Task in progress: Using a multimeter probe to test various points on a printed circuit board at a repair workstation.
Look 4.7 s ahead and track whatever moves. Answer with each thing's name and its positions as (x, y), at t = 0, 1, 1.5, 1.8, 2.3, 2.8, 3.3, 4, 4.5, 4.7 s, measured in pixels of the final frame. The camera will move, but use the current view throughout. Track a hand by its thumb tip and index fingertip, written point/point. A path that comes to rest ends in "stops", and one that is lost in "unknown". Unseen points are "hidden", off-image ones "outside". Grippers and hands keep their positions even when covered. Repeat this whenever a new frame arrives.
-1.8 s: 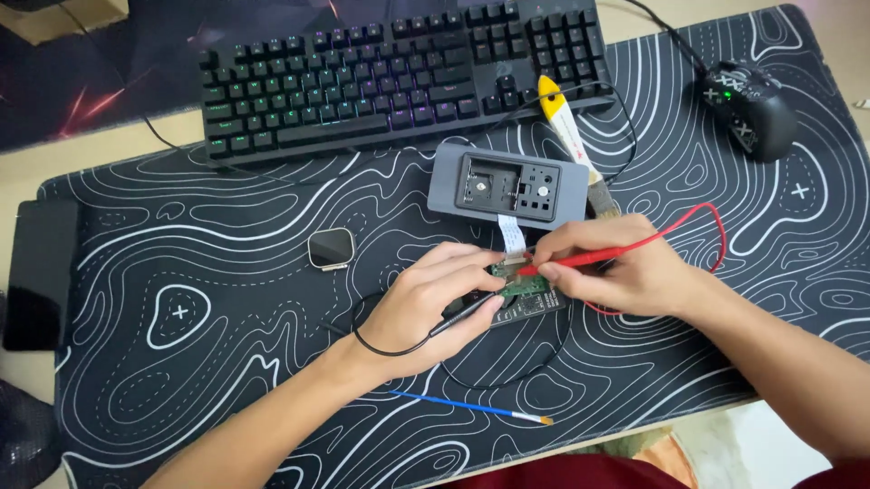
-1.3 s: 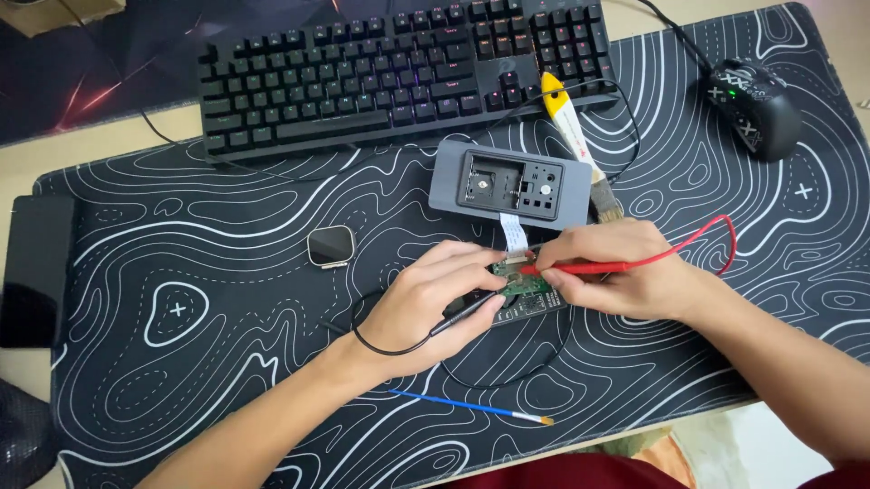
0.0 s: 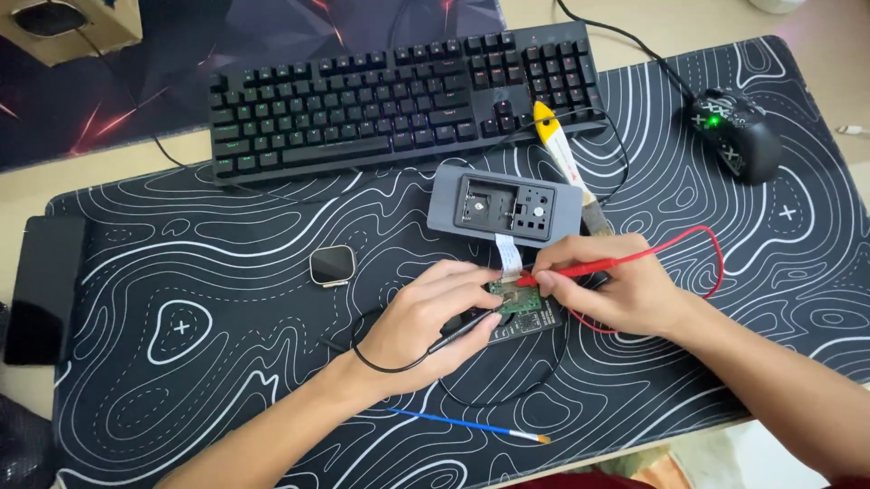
red multimeter probe: (570, 272) (563, 275) (588, 273) (594, 277) (576, 275) (580, 265) stops
right hand: (542, 276)/(530, 274) (535, 278)/(525, 275) (559, 274)/(556, 281) (563, 272)/(557, 280) (546, 277)/(534, 277) (552, 267)/(543, 275) stops

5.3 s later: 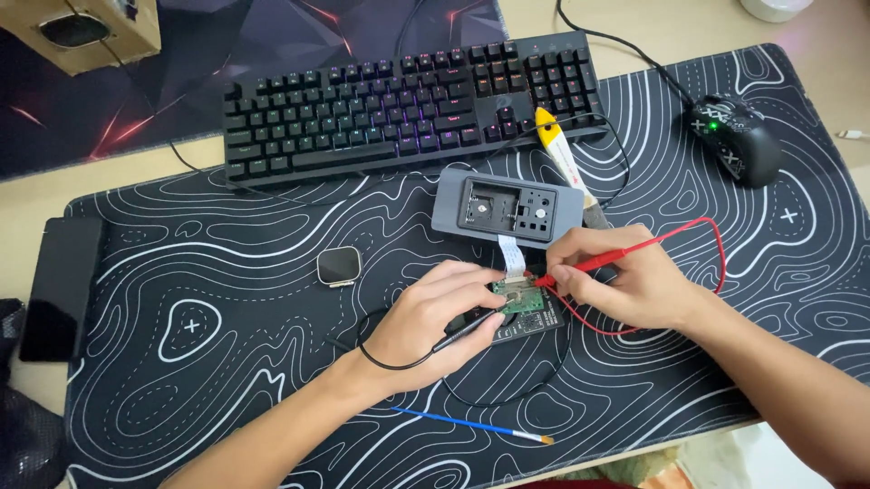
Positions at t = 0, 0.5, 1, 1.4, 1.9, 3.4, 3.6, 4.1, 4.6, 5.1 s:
red multimeter probe: (585, 266) (579, 269) (580, 269) (579, 270) (581, 269) (574, 269) (581, 269) (578, 270) (568, 275) (567, 286)
right hand: (557, 268)/(548, 276) (552, 273)/(542, 277) (553, 270)/(542, 276) (550, 273)/(543, 279) (553, 271)/(542, 275) (548, 272)/(539, 276) (555, 270)/(543, 277) (549, 274)/(541, 280) (542, 282)/(532, 283) (535, 286)/(522, 282)

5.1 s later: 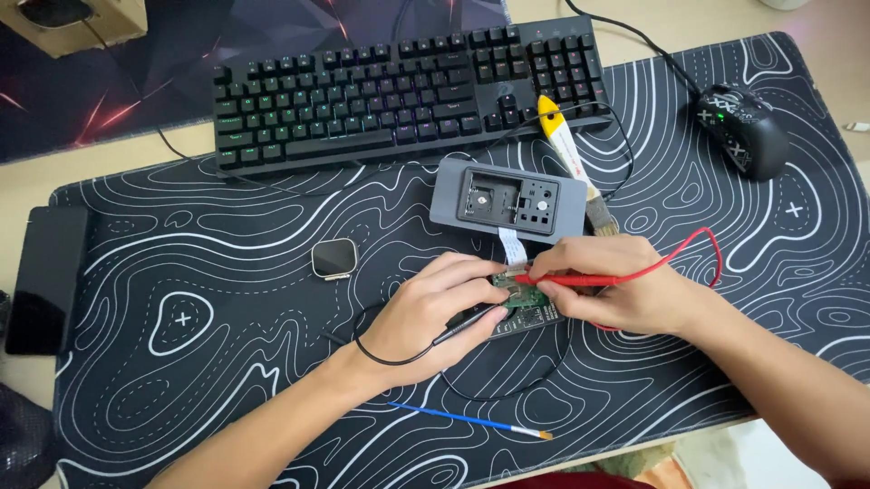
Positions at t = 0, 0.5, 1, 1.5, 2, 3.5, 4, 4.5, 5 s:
red multimeter probe: (570, 280) (580, 279) (573, 280) (576, 280) (574, 275) (574, 267) (582, 265) (578, 266) (573, 268)
left hand: (501, 310)/(506, 305) (500, 309)/(507, 302) (503, 308)/(508, 300) (507, 310)/(510, 300) (507, 309)/(512, 298) (510, 310)/(519, 289) (507, 310)/(514, 294) stops
right hand: (537, 280)/(524, 275) (547, 279)/(538, 281) (539, 279)/(530, 282) (548, 286)/(541, 283) (548, 281)/(536, 280) (545, 276)/(538, 274) (556, 270)/(549, 274) (553, 272)/(545, 276) (547, 277)/(540, 274)

